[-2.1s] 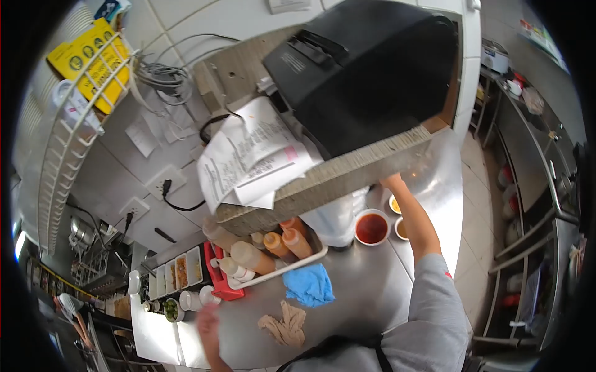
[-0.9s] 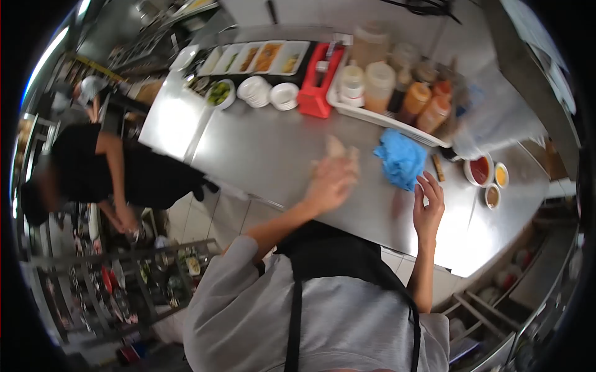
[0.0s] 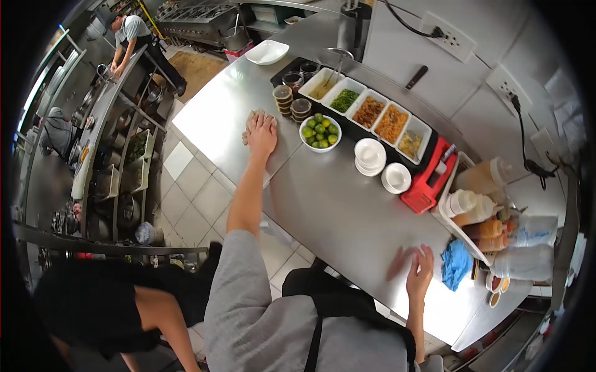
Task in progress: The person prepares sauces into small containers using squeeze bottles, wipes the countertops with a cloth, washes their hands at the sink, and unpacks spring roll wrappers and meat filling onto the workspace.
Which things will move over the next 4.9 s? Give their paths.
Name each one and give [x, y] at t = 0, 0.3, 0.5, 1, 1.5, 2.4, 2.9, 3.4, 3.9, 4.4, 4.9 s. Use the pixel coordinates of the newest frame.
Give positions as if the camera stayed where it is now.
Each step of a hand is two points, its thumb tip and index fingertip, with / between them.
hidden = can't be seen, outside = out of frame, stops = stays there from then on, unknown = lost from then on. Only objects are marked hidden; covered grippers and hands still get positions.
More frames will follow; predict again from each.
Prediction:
beige wiping cloth: [258, 126] [255, 116] [249, 97] [226, 67] [283, 61] [174, 112] [260, 118] [412, 288] [465, 332] [497, 315] [520, 297]
white rectangular dish: [266, 52] [266, 52] [266, 52] [274, 56] [301, 42] [276, 42] [288, 48] [288, 48] hidden hidden hidden
left hand: [273, 125]/[271, 117] [268, 121]/[270, 112] [263, 103]/[267, 95] [237, 63]/[237, 59] [290, 70]/[296, 64] [183, 111]/[184, 110] [267, 133]/[272, 124] [395, 304]/[408, 302] [446, 351]/[457, 348] [488, 334]/[492, 329] [514, 310]/[516, 305]
right hand: [416, 258]/[416, 250] [370, 209]/[366, 198] [317, 92]/[311, 80] [290, 53]/[291, 53] [312, 41]/[313, 42] [274, 29]/[289, 20] [289, 181]/[292, 171] [396, 330]/[403, 325] outside/[416, 371] outside/[471, 369] [482, 367]/[483, 364]

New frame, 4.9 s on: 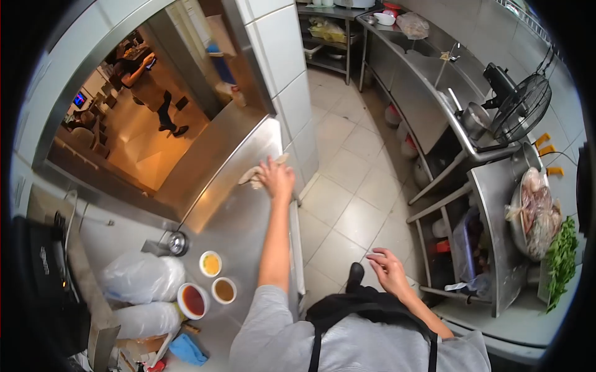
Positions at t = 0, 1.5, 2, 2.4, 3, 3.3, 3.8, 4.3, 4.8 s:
beige wiping cloth: [262, 173] [437, 56] [452, 66] [455, 68] [453, 68] [454, 74] [454, 66] [448, 63] [439, 50]
left hand: [291, 171]/[283, 167] [444, 50]/[443, 53] [455, 59]/[457, 63] [456, 63]/[459, 70] [452, 64]/[457, 68] [456, 71]/[454, 72] [456, 64]/[456, 66] [446, 57]/[446, 58] [438, 45]/[440, 45]
right hand: [374, 262]/[369, 258] [450, 55]/[452, 58] [458, 63]/[459, 66] [457, 65]/[456, 66] [456, 65]/[453, 69] [458, 67]/[458, 73] [458, 62]/[457, 64] [453, 65]/[448, 65] [441, 52]/[439, 49]

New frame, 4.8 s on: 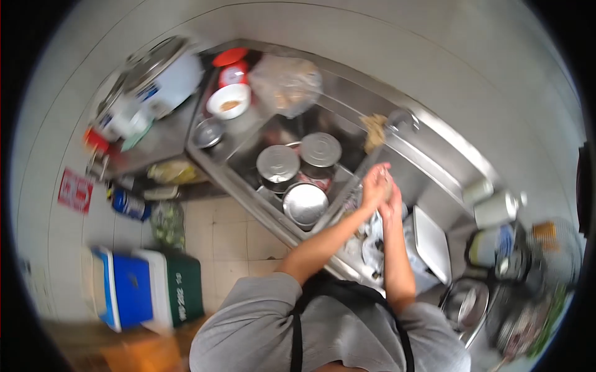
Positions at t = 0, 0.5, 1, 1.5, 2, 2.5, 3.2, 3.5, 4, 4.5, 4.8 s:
beige wiping cloth: [386, 183] [389, 216] [382, 221] [301, 196] [131, 227] [142, 190] [110, 174] [149, 148] [157, 143] [204, 112] [189, 103]
left hand: [383, 173]/[388, 167] [396, 244]/[394, 239] [381, 251]/[376, 246] [265, 229]/[268, 220] [126, 203]/[135, 210] [130, 192]/[125, 191] [92, 155]/[101, 152] [115, 155]/[124, 145] [122, 159]/[128, 155] [130, 170]/[130, 166] [114, 142]/[112, 137]
right hand: [389, 177]/[383, 169] [373, 218]/[365, 217] [366, 203]/[370, 209] [272, 184]/[277, 195] [138, 212]/[140, 211] [133, 182]/[133, 183] [109, 173]/[110, 166] [128, 156]/[131, 138] [139, 150]/[138, 142] [182, 112]/[184, 104] [171, 109]/[173, 103]

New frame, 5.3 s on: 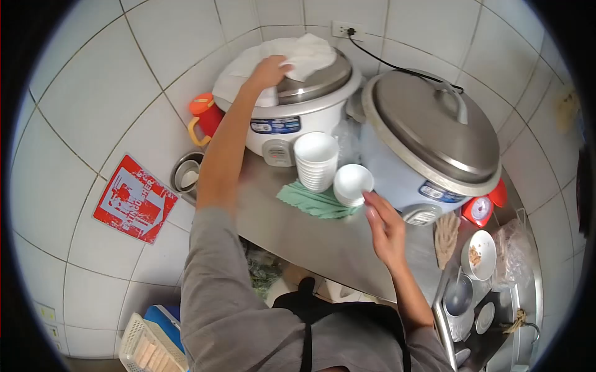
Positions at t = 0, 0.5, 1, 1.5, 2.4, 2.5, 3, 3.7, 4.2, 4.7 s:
white towel: [277, 63] [272, 155] [299, 39] [274, 69] hidden hidden hidden hidden hidden hidden
left hand: [292, 64]/[285, 61] [288, 159]/[279, 124] [280, 161]/[279, 162] [279, 183]/[270, 178] outside/[212, 364] outside/[218, 367] [326, 298]/[327, 295] [337, 267]/[337, 256] [340, 267]/[340, 257] [337, 264]/[316, 256]
right hand: [373, 209]/[368, 197] [289, 164]/[293, 153] [272, 33]/[286, 14] [267, 48]/[273, 29] [413, 369]/[410, 353] outside/[414, 365] [348, 281]/[348, 273] [359, 256]/[364, 253] [359, 261]/[366, 256] [352, 296]/[353, 294]

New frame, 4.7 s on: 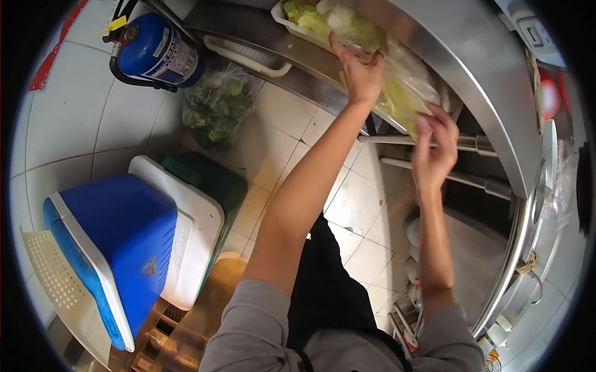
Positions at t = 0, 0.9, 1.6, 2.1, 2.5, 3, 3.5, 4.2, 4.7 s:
clear bag of spring roll wrappers marked XO/L: hidden [450, 132] [378, 217] hidden hidden hidden hidden hidden hidden
yellow plastic bag: [396, 93] [405, 113] stops
left hand: [377, 53]/[332, 31] [458, 101]/[460, 100] [276, 265]/[310, 263] unknown
right hand: [422, 121]/[423, 116] [457, 112]/[437, 99] [399, 237]/[394, 208] unknown

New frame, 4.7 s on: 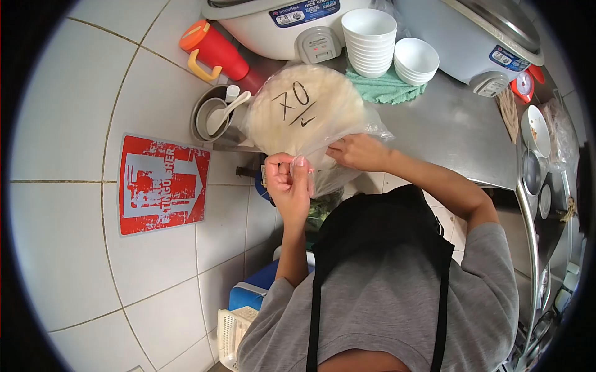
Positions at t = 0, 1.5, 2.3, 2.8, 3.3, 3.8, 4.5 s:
clear bag of spring roll wrappers marked XO/L: [307, 116] [305, 125] [320, 137] [313, 147] [344, 153] [316, 132] [304, 127]
round pale spring roll wrapper: hidden [209, 90] [285, 111] [285, 111] [285, 111] hidden hidden
round pale spring roll wrapper: hidden hidden hidden [328, 166] [285, 98] [299, 120] [294, 116]
left hand: [300, 158]/[293, 159] [352, 195]/[350, 182] [295, 141]/[310, 138] [287, 143]/[299, 137] [324, 179]/[337, 172] [280, 161]/[299, 151] [249, 159]/[248, 156]
right hand: [338, 163]/[328, 150] [242, 49]/[204, 54] [333, 159]/[330, 154] [360, 121]/[359, 118] [280, 120]/[266, 119] [345, 98]/[344, 109] [363, 88]/[369, 93]

